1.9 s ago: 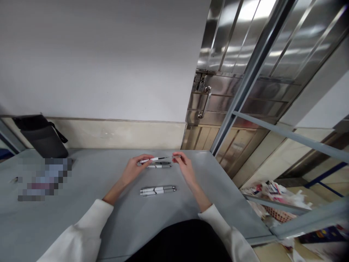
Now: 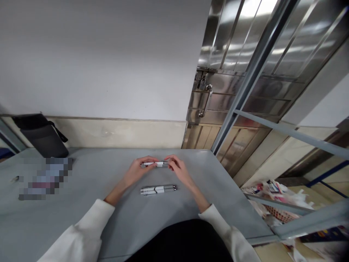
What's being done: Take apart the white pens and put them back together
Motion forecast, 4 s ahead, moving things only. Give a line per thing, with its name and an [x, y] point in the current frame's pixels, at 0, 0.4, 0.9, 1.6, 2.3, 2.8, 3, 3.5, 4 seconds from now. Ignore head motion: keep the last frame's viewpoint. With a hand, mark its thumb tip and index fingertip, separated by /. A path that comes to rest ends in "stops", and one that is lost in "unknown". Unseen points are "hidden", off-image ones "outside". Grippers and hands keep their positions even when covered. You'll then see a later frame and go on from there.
white pen: [155, 163] [156, 163] [156, 164] [162, 161] [179, 155] [181, 158] stops
left hand: [157, 164]/[158, 162] [157, 164]/[158, 162] [157, 164]/[158, 163] [161, 165]/[161, 170] [153, 161]/[157, 167] stops
right hand: [168, 160]/[165, 161] [168, 160]/[165, 160] [167, 159]/[164, 161] [164, 159]/[160, 160] [189, 141]/[185, 149] [191, 146]/[192, 154] [191, 147]/[190, 153] stops

